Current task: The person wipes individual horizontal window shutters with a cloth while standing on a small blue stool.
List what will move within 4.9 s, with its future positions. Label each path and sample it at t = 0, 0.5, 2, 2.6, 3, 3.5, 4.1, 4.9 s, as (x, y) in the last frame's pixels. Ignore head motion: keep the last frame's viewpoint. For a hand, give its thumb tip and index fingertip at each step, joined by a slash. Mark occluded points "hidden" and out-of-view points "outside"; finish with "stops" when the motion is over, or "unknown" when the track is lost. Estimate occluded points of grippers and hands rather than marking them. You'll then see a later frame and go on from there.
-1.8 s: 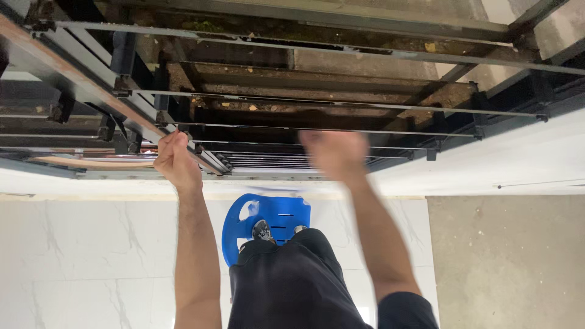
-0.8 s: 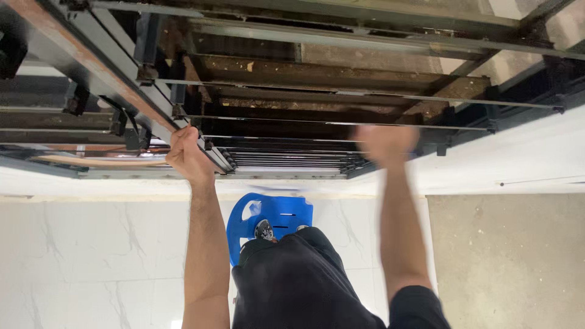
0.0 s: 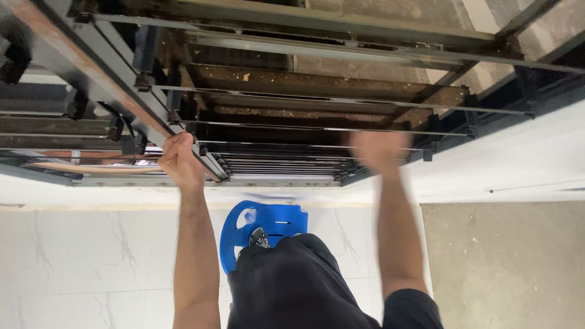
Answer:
dark cleaning cloth: (384, 137) (272, 135) (246, 130) (358, 132) (429, 139) (407, 140) (434, 136) (411, 133)
right hand: (329, 129)/(334, 120) (231, 141)/(234, 130) (198, 140)/(200, 116) (333, 121)/(342, 135) (372, 117)/(379, 136) (351, 128)/(355, 142) (398, 121)/(400, 119) (363, 119)/(366, 132)

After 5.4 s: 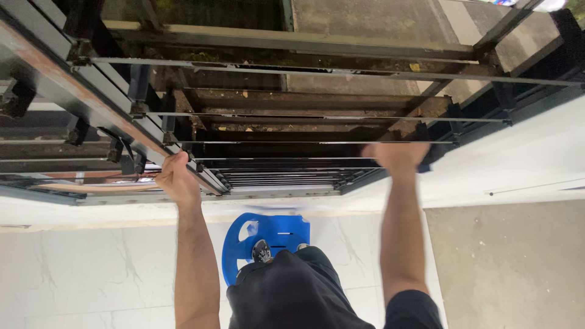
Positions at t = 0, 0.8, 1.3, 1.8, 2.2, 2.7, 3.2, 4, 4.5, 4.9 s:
dark cleaning cloth: (413, 152) (438, 152) (376, 155) (252, 149) (246, 147) (307, 156) (244, 152) (249, 153) (287, 150) (325, 151)
left hand: (182, 155)/(187, 153) (185, 154)/(188, 154) (187, 154)/(191, 152) (189, 155)/(193, 152) (188, 155)/(199, 154) (187, 153)/(198, 164) (188, 151)/(195, 154) (192, 152)/(197, 154) (191, 153)/(196, 157) (190, 153)/(198, 163)
right hand: (358, 132)/(368, 141) (379, 132)/(382, 144) (333, 144)/(337, 152) (210, 159)/(210, 143) (199, 166)/(193, 141) (275, 155)/(277, 136) (195, 155)/(212, 152) (197, 153)/(206, 141) (253, 142)/(262, 130) (271, 144)/(280, 130)

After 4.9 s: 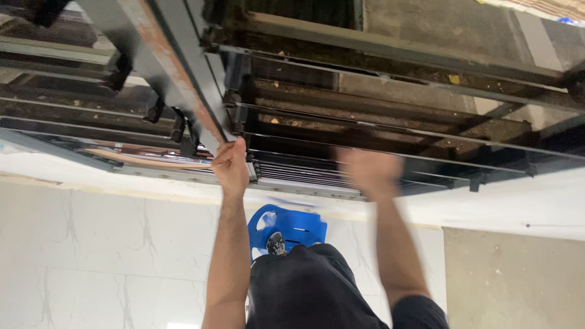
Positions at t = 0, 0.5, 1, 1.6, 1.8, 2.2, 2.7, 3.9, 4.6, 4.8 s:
dark cleaning cloth: (379, 160) (473, 173) (486, 176) (465, 176) (409, 162) (364, 159) (340, 153) (331, 153) (311, 151) (477, 184)
right hand: (325, 145)/(334, 133) (404, 156)/(406, 151) (435, 153)/(428, 156) (393, 153)/(393, 151) (371, 143)/(375, 139) (325, 147)/(331, 138) (304, 150)/(311, 149) (305, 142)/(318, 147) (282, 136)/(295, 137) (398, 141)/(409, 143)

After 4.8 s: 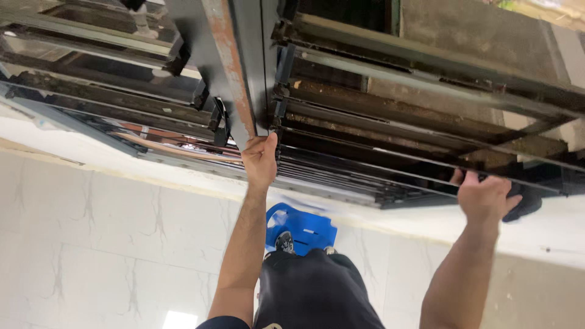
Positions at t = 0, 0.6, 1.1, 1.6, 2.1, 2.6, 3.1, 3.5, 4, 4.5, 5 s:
dark cleaning cloth: (514, 196) (409, 169) (329, 149) (336, 145) (340, 143) (515, 189) (378, 158) (503, 203) (310, 151) (415, 181) (311, 156)
left hand: (274, 135)/(275, 146) (276, 134)/(277, 140) (273, 134)/(275, 145) (277, 129)/(278, 141) (274, 130)/(275, 144) (270, 135)/(270, 141) (270, 133)/(270, 146) (263, 138)/(268, 144) (261, 143)/(269, 150) (268, 147)/(271, 148) (263, 148)/(267, 149)
right hand: (432, 146)/(442, 149) (380, 154)/(389, 148) (287, 144)/(294, 130) (315, 127)/(326, 131) (318, 135)/(327, 133) (463, 153)/(466, 151) (347, 158)/(350, 139) (450, 202)/(468, 187) (281, 162)/(283, 142) (387, 164)/(391, 163) (280, 155)/(285, 142)

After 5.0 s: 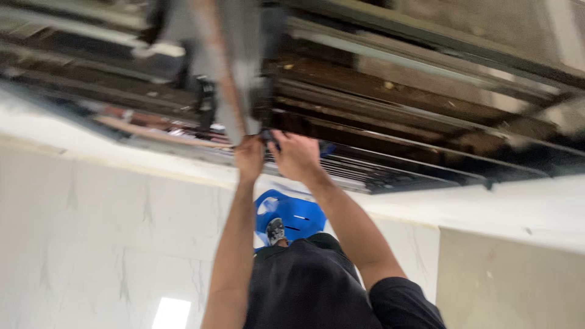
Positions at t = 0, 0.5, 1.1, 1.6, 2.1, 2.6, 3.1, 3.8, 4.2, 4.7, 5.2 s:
dark cleaning cloth: (306, 146) (384, 162) (473, 181) (464, 185) (320, 149) (318, 145) (344, 150) (422, 165) (371, 155) (414, 163) (325, 146)
left hand: (257, 139)/(261, 140) (263, 138)/(265, 141) (262, 134)/(263, 136) (261, 134)/(263, 136) (259, 134)/(263, 131) (262, 132)/(266, 132) (266, 132)/(266, 135) (268, 132)/(270, 133) (268, 131)/(269, 135) (269, 133)/(273, 136) (274, 135)/(278, 133)
right hand: (275, 146)/(280, 132) (364, 150)/(372, 133) (433, 174)/(439, 170) (429, 187)/(440, 170) (297, 166)/(288, 136) (300, 148)/(299, 130) (336, 149)/(341, 143) (387, 155)/(391, 156) (344, 150)/(352, 145) (348, 147)/(353, 139) (284, 149)/(287, 125)

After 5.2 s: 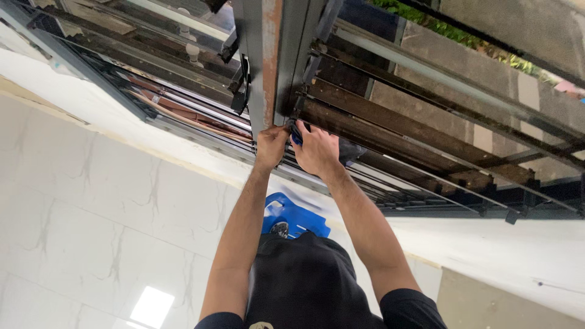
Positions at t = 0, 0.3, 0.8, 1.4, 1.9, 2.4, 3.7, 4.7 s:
dark cleaning cloth: (334, 146) (434, 187) (323, 143) (467, 201) (342, 151) (344, 151) (436, 187) (320, 144)
left hand: (285, 130)/(289, 129) (278, 127)/(281, 130) (269, 125)/(280, 123) (278, 130)/(279, 128) (266, 126)/(274, 128) (261, 127)/(273, 126) (278, 129)/(279, 125) (273, 131)/(276, 128)
right hand: (293, 143)/(299, 120) (369, 159)/(380, 137) (294, 147)/(296, 121) (396, 167)/(406, 147) (319, 147)/(322, 128) (320, 145)/(324, 134) (400, 173)/(400, 168) (285, 144)/(289, 125)

